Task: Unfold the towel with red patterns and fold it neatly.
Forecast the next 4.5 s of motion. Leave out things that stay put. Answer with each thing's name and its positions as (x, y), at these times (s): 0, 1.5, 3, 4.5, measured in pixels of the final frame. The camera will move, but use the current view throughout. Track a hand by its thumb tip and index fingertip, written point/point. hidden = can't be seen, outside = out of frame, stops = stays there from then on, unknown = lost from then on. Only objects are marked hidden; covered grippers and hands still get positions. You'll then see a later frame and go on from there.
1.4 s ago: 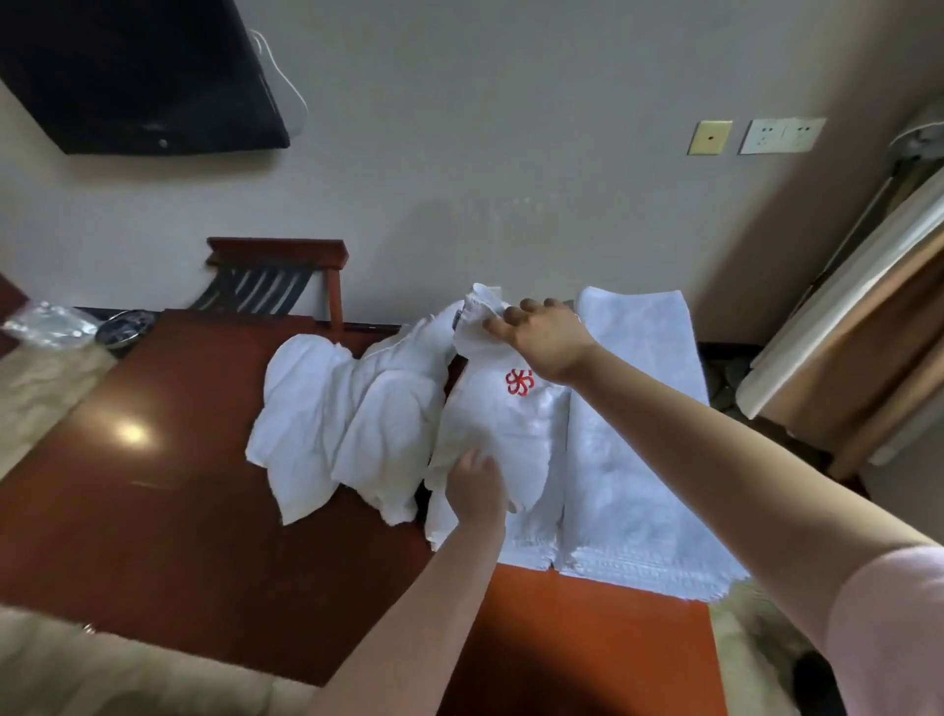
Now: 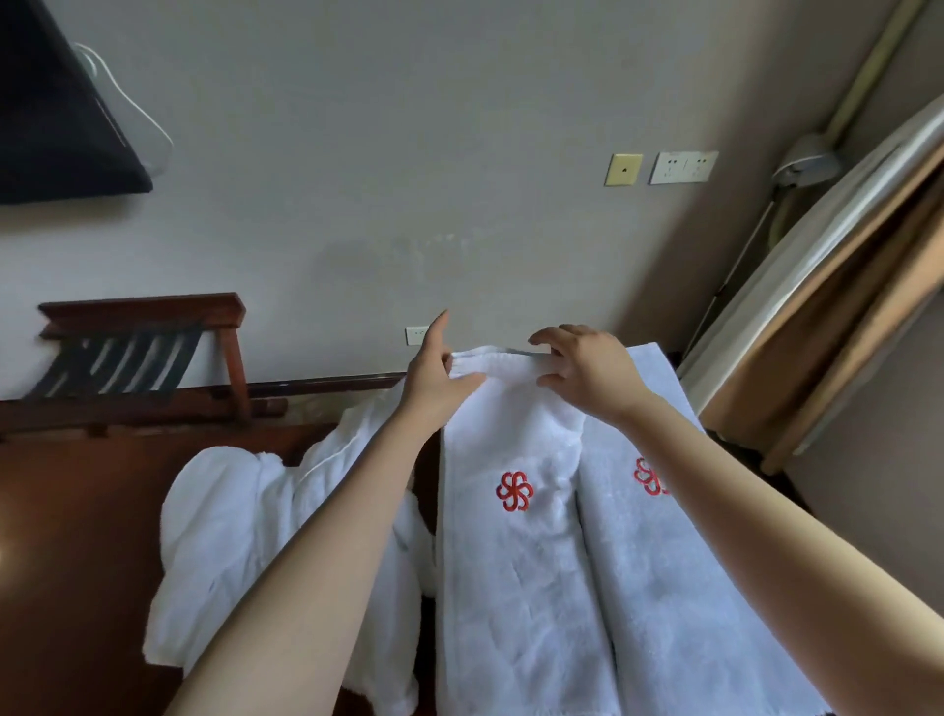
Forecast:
left hand: (478, 373)/(443, 311) (477, 415)/(476, 402) (487, 639)/(469, 654) (480, 605)/(483, 560)
right hand: (543, 375)/(535, 340) (532, 421)/(527, 408) (614, 632)/(605, 625) (538, 611)/(546, 543)

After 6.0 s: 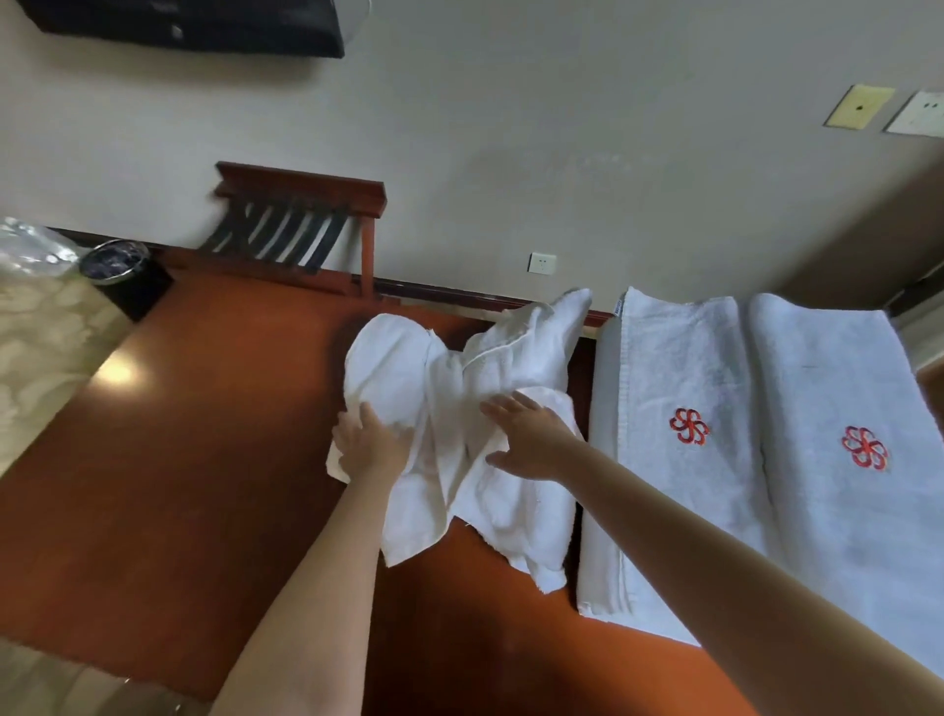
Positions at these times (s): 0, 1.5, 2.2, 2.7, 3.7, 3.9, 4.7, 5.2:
white towel with red flower emblem: (410, 435) (141, 458) outside (81, 460) (80, 483) (17, 431) outside outside
left hand: (407, 424)/(364, 407) (110, 309)/(100, 332) (2, 285)/(19, 309) (82, 420)/(85, 394) (112, 422)/(120, 433) (19, 359)/(49, 388) (88, 335)/(81, 294) (103, 297)/(69, 296)
right hand: (487, 450)/(481, 393) (228, 411)/(254, 395) (75, 388)/(83, 372) (99, 454)/(131, 432) (178, 460)/(225, 427) (193, 411)/(197, 377) (94, 317)/(90, 254) (177, 345)/(192, 310)

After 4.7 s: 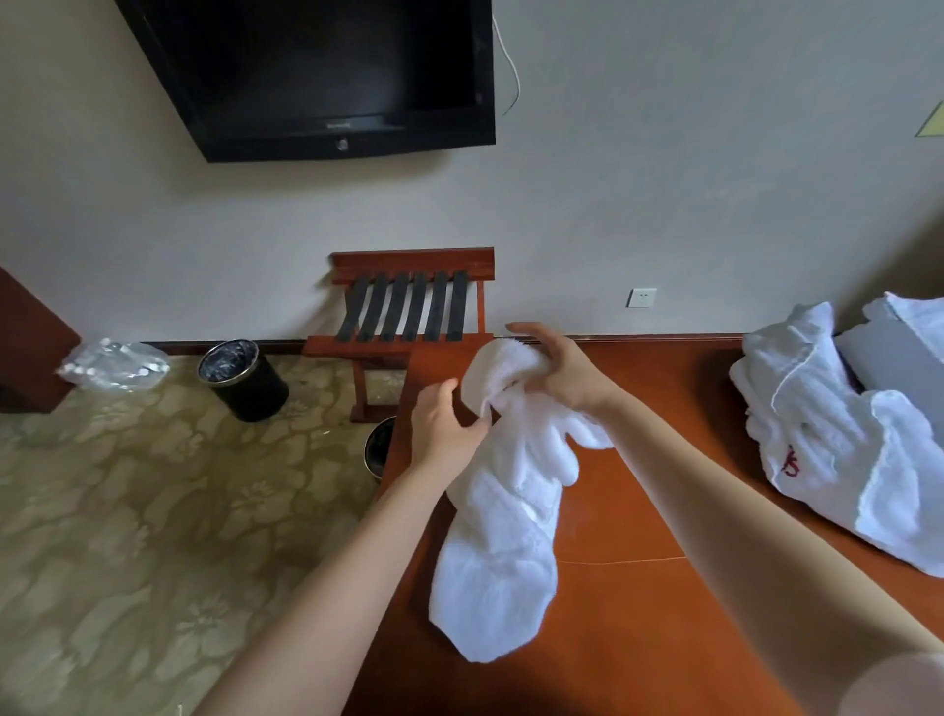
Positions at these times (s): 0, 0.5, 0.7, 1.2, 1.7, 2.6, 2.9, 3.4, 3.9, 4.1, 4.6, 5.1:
white towel with red flower emblem: (509, 480) (515, 477) (509, 471) (509, 393) (513, 438) (495, 457) (497, 456) (510, 458) (504, 454) (500, 461) (496, 499) (501, 545)
left hand: (481, 411)/(450, 376) (491, 373)/(479, 375) (439, 357)/(435, 360) (448, 289)/(449, 289) (497, 371)/(489, 378) (475, 568)/(461, 554) (461, 540)/(455, 536) (457, 494)/(422, 471) (405, 517)/(402, 524) (395, 497)/(390, 501) (412, 610)/(374, 589) (395, 656)/(385, 595)
right hand: (524, 389)/(506, 332) (581, 405)/(575, 371) (589, 379)/(608, 383) (588, 286)/(586, 287) (524, 351)/(526, 350) (551, 506)/(568, 514) (574, 489)/(569, 484) (576, 560)/(625, 541) (587, 541)/(592, 524) (613, 509)/(604, 503) (598, 632)/(619, 633) (645, 685)/(656, 692)

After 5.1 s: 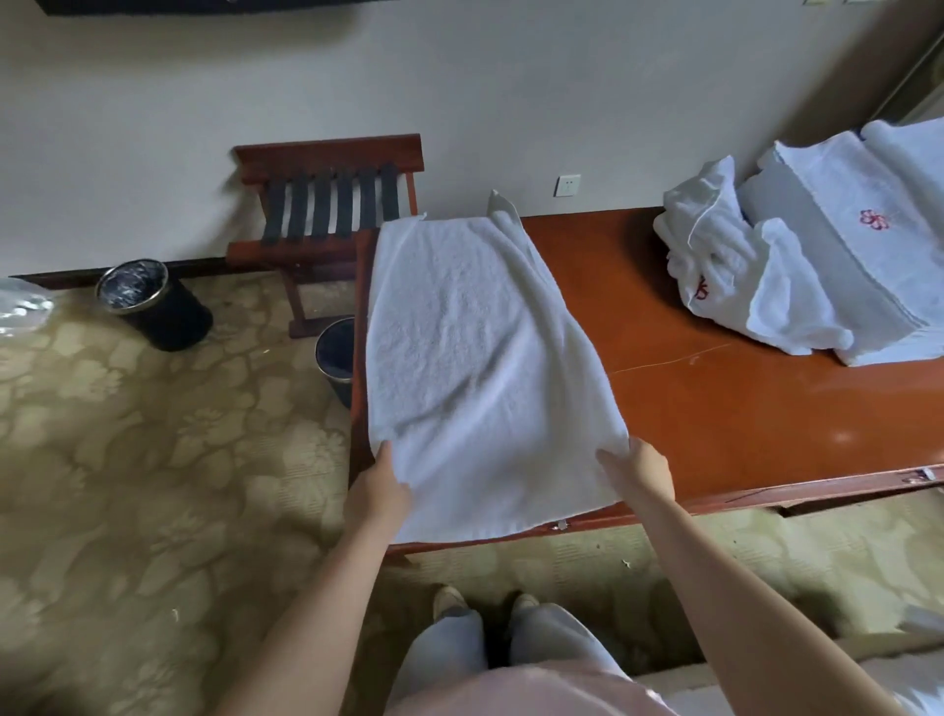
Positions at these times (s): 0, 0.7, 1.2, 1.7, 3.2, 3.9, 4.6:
white towel with red flower emblem: (479, 376) (495, 383) (507, 381) (512, 394) (523, 336) (484, 316) (495, 318)
left hand: (400, 477)/(380, 436) (461, 564)/(444, 535) (431, 549)/(438, 513) (416, 566)/(413, 546) (352, 284)/(355, 277) (374, 259)/(375, 270) (510, 294)/(480, 250)
right hand: (603, 453)/(611, 458) (597, 545)/(590, 501) (619, 506)/(611, 502) (664, 508)/(648, 503) (660, 254)/(661, 256) (566, 250)/(564, 254) (532, 237)/(545, 227)

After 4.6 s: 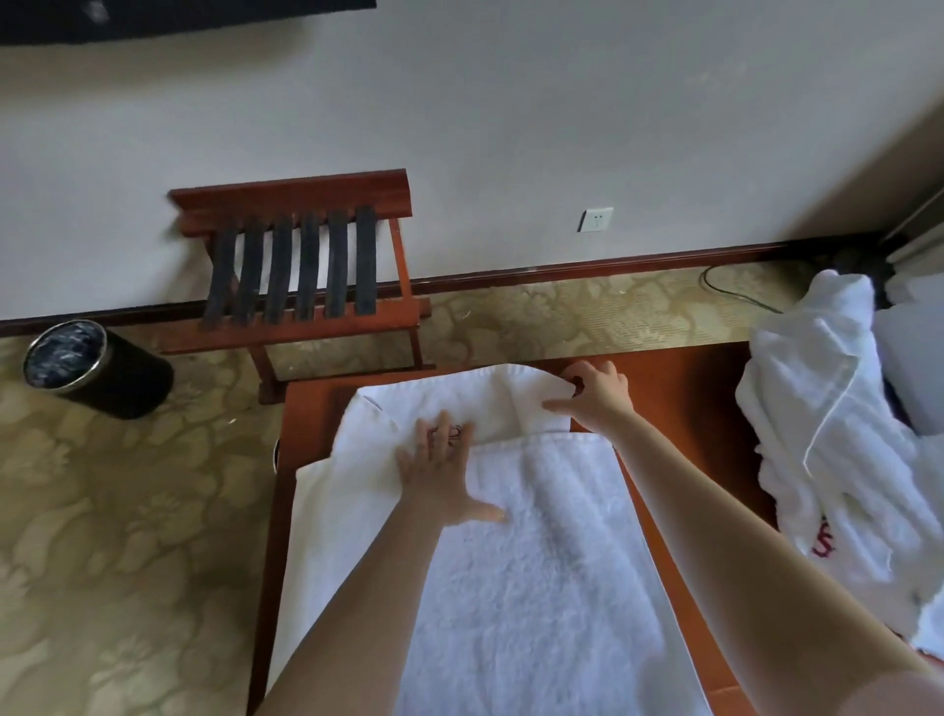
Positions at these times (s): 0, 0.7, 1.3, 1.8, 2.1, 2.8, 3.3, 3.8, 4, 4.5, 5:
white towel with red flower emblem: (484, 546) (489, 545) (468, 556) (457, 554) (462, 554) (461, 606) (461, 526) (454, 498) (451, 492) (452, 484) (451, 475)
left hand: (506, 512)/(466, 418) (504, 508)/(468, 412) (335, 424)/(334, 410) (364, 433)/(362, 420) (359, 455)/(353, 445) (289, 474)/(286, 479) (295, 418)/(306, 404) (314, 401)/(316, 394) (306, 398)/(308, 392) (308, 379)/(313, 388) (376, 365)/(377, 353)
right hand: (544, 401)/(565, 373) (522, 395)/(516, 373) (442, 440)/(453, 430) (443, 439)/(461, 433) (480, 447)/(508, 437) (594, 444)/(591, 443) (550, 366)/(549, 368) (543, 357)/(543, 361) (535, 348)/(537, 351) (532, 355)/(528, 350) (473, 355)/(468, 329)

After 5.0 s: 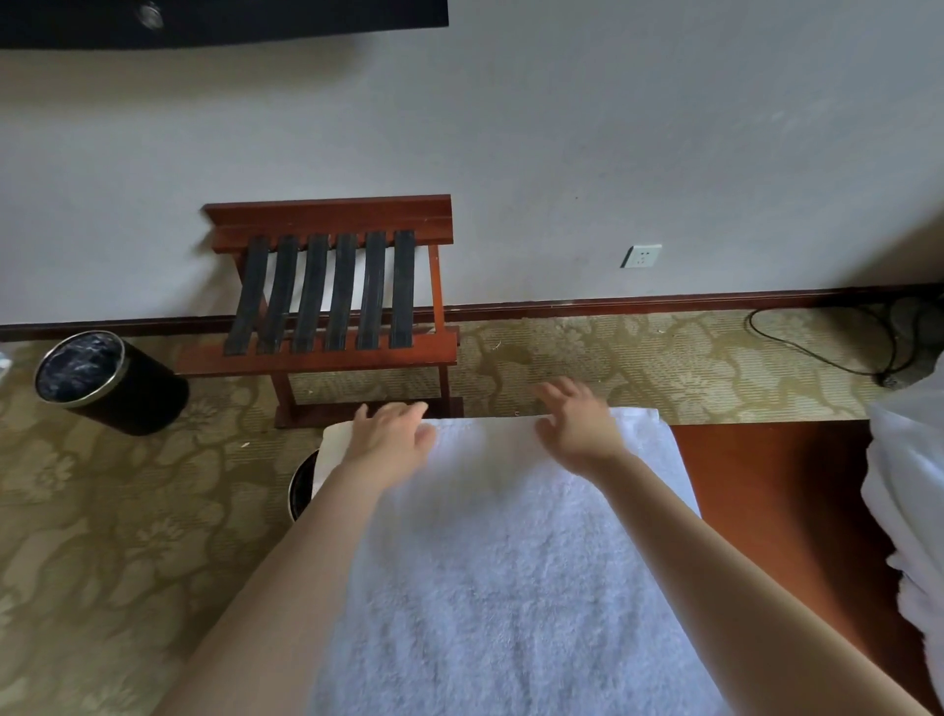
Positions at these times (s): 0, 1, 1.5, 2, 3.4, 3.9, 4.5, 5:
white towel with red flower emblem: (509, 561) (525, 594) (557, 691) outside (554, 620) (554, 683) (540, 654) (538, 656)
left hand: (424, 419)/(423, 403) (353, 467)/(358, 422) (273, 470)/(285, 445) (85, 404)/(63, 389) (359, 439)/(358, 415) (346, 585)/(343, 576) outside outside
right hand: (539, 416)/(532, 384) (600, 419)/(609, 414) (728, 430)/(744, 428) outside (715, 428)/(721, 429) (735, 587)/(743, 582) outside outside

